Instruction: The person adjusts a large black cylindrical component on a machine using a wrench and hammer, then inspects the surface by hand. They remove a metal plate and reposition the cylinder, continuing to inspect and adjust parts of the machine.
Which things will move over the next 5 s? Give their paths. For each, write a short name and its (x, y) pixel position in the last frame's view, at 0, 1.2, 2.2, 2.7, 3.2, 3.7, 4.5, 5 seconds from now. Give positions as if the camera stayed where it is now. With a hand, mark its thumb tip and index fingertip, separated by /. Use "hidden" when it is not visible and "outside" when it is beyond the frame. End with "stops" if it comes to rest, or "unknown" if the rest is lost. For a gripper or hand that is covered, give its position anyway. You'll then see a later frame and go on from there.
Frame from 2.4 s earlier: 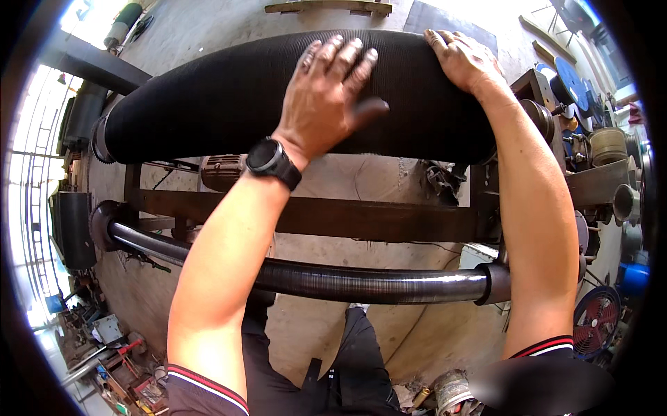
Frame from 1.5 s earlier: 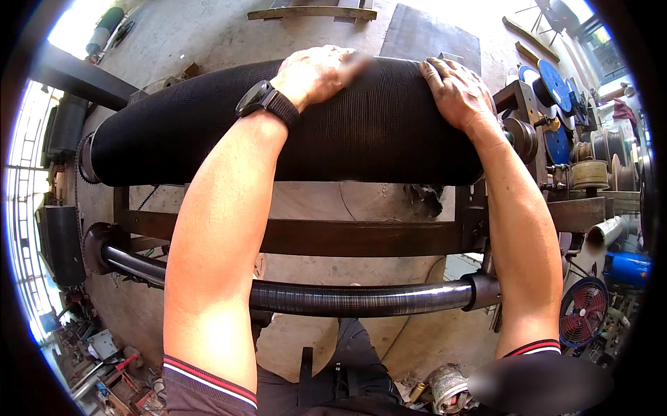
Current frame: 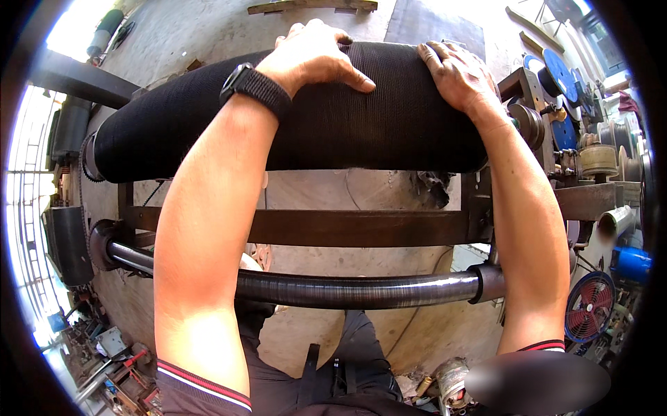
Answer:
large black cylinder: (292, 112) (275, 114) (318, 114) (309, 108) (290, 105) (278, 106) (311, 104) (310, 110)
left hand: (360, 84)/(337, 35) (345, 178)/(345, 123) (336, 113)/(322, 67) (340, 126)/(324, 77) (335, 130)/(320, 81) (336, 106)/(306, 63) (317, 132)/(295, 93) (302, 121)/(284, 83)
right hand: (433, 58)/(424, 46) (433, 62)/(423, 44) (454, 46)/(453, 50) (480, 62)/(480, 54) (435, 72)/(448, 53) (443, 101)/(458, 71) (428, 213)/(443, 187) (487, 317)/(495, 314)

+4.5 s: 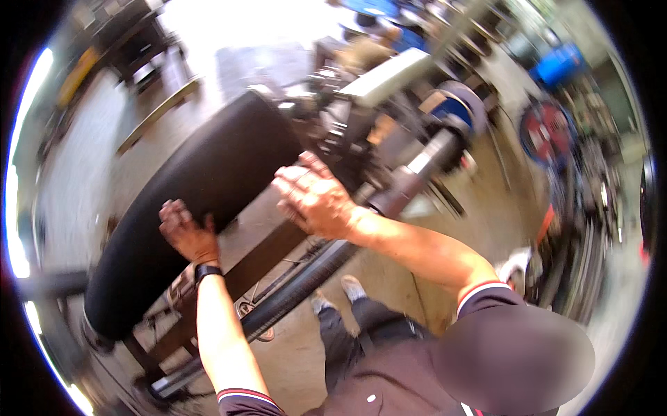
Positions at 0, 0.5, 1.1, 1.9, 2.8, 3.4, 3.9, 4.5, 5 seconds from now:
green-handled screwdriver: hidden hidden (413, 88) (406, 83) (478, 142) (369, 234) (353, 200) (301, 143) (295, 126)
wooden-handled hammer: hidden (449, 193) (449, 193) (449, 193) (449, 193) (446, 189) (478, 207) (392, 210) (353, 206)
left hand: (208, 209)/(178, 197) (194, 209)/(169, 195) (260, 260)/(243, 244) (362, 265)/(359, 250) (516, 147)/(419, 133) (366, 233)/(329, 213) (392, 216)/(391, 192) (350, 146)/(338, 125) (336, 116)/(316, 101)
right hand: (285, 205)/(280, 184) (442, 226)/(449, 219) (463, 171)/(469, 158) (396, 79)/(404, 72) (464, 202)/(466, 198) (448, 208)/(451, 198) (479, 227)/(480, 226) (418, 226)/(426, 227) (401, 214)/(406, 217)

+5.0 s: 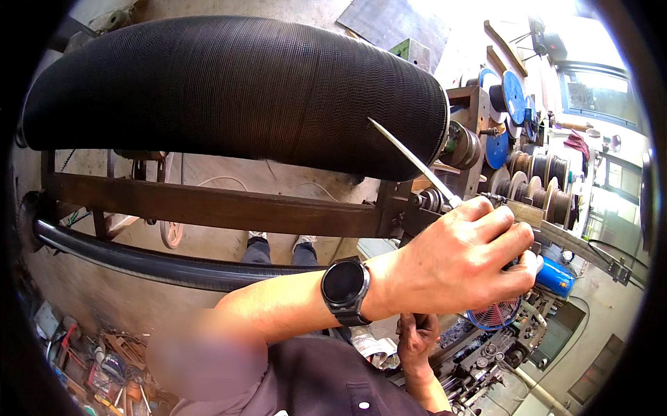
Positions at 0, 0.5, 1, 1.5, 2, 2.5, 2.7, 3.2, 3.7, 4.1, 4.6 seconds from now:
green-handled screwdriver: (453, 200) (470, 181) (467, 183) (475, 182) (583, 89) (410, 79) (382, 98) (534, 74) (537, 98) (532, 94) (319, 382)
wooden-handled hammer: (419, 320) (416, 322) (407, 319) (401, 316) (406, 297) (419, 300) (513, 322) (635, 236) (619, 218) (619, 218) (525, 392)
left hand: (503, 280)/(518, 267) (535, 261)/(547, 239) (531, 261)/(546, 237) (540, 253)/(547, 234) (543, 121)/(546, 94) (543, 59)/(524, 30) (535, 36)/outside (543, 110)/(548, 63) (558, 158)/(603, 123) (551, 145)/(571, 96) outside/(459, 362)
right hand: (407, 310)/(405, 309) (410, 312)/(412, 315) (404, 309)/(405, 313) (398, 309)/(400, 309) (390, 317)/(395, 317) (400, 316)/(406, 308) (472, 320)/(472, 291) (602, 279)/(601, 231) (582, 271)/(584, 227) (585, 276)/(590, 235) (472, 353)/(476, 339)

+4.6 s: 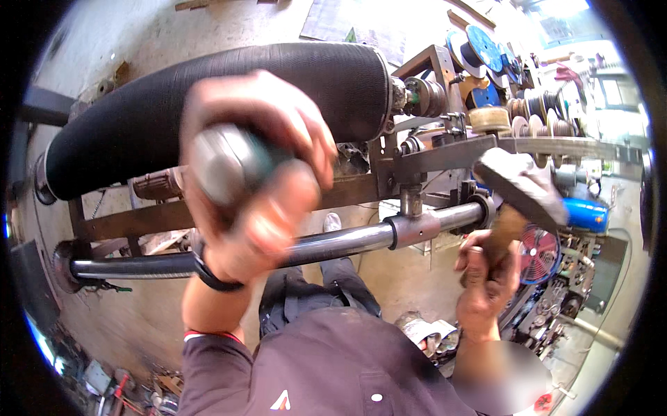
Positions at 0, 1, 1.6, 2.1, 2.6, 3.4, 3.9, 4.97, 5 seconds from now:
green-handled screwdriver: (242, 164) (441, 250) (431, 250) (439, 246) (455, 239) (455, 239) (455, 239) hidden hidden
wooden-handled hammer: (509, 218) (474, 289) (476, 269) (473, 269) (473, 271) (457, 296) (481, 286) (495, 241) (493, 243)
long pointed metal awl: hidden (450, 71) (450, 71) (450, 71) (450, 71) (484, 126) (506, 177) (502, 293) (497, 293)
left hand: (299, 188)/(306, 119) (431, 281)/(441, 278) (427, 261)/(434, 255) (431, 257)/(437, 250) (446, 271)/(460, 265) (415, 29)/(410, 28) (501, 149)/(493, 147) (439, 278)/(440, 246) (419, 283)/(422, 238)
right hand: (477, 250)/(479, 239) (469, 295)/(462, 302) (473, 274)/(469, 280) (471, 275)/(467, 282) (471, 276)/(467, 281) (454, 297)/(447, 302) (477, 288)/(469, 296) (485, 253)/(482, 258) (482, 253)/(480, 258)

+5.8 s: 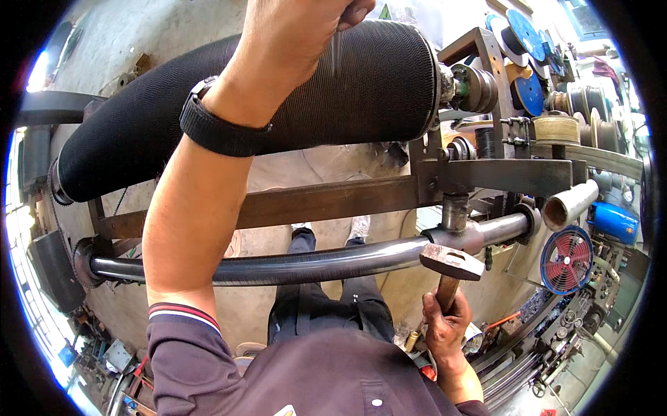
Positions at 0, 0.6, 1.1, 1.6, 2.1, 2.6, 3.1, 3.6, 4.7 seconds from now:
wooden-handled hammer: (448, 281) (452, 268) (488, 216) (549, 64) (565, 63) (588, 73) (549, 77) (556, 99) (581, 127)
long pointed metal awl: (338, 42) (354, 45) (352, 64) (431, 3) (418, 9) (410, 16) (404, 21) (399, 25) (409, 24)
left hand: outside outside outside (465, 12)/outside (450, 15)/outside (434, 21)/outside (442, 28)/outside (426, 38)/outside (426, 36)/outside
right hand: (424, 297)/(432, 297) (430, 284)/(438, 287) (469, 254)/(469, 237) (571, 136)/(552, 123) (576, 119)/(555, 100) (582, 120)/(564, 110) (549, 116)/(545, 104) (550, 129)/(553, 108) (552, 146)/(554, 130)

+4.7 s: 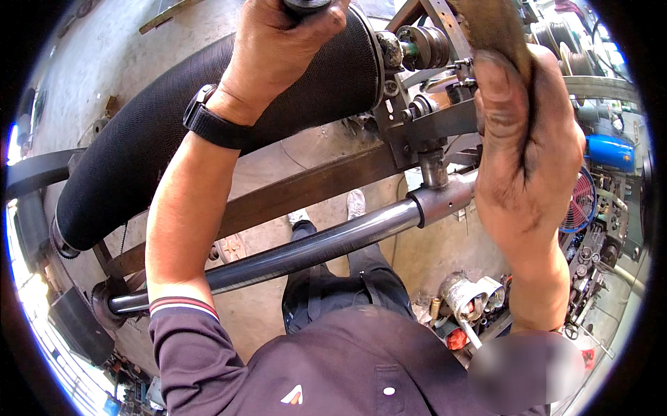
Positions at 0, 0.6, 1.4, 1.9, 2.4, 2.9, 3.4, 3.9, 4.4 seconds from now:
wooden-handled hammer: (492, 31) (435, 135) (407, 176) (399, 179) (426, 229) (486, 232) (461, 207) (454, 204) (451, 201)
long pointed metal awl: (306, 6) (190, 21) (212, 150) (205, 156) (263, 221) (497, 254) (486, 123) (485, 116) (479, 121)
left hand: (334, 9)/outside (232, 13)/outside (255, 119)/(289, 73) (247, 123)/(270, 78) (323, 249)/(354, 191) (480, 270)/(509, 255) (482, 132)/(491, 116) (483, 120)/(488, 105) (476, 123)/(480, 107)
right hand: (459, 60)/(469, 47) (431, 191)/(430, 180) (409, 212)/(410, 206) (403, 216)/(405, 208) (426, 257)/(431, 246) (480, 250)/(488, 246) (458, 222)/(469, 212) (454, 216)/(460, 207) (451, 215)/(458, 206)

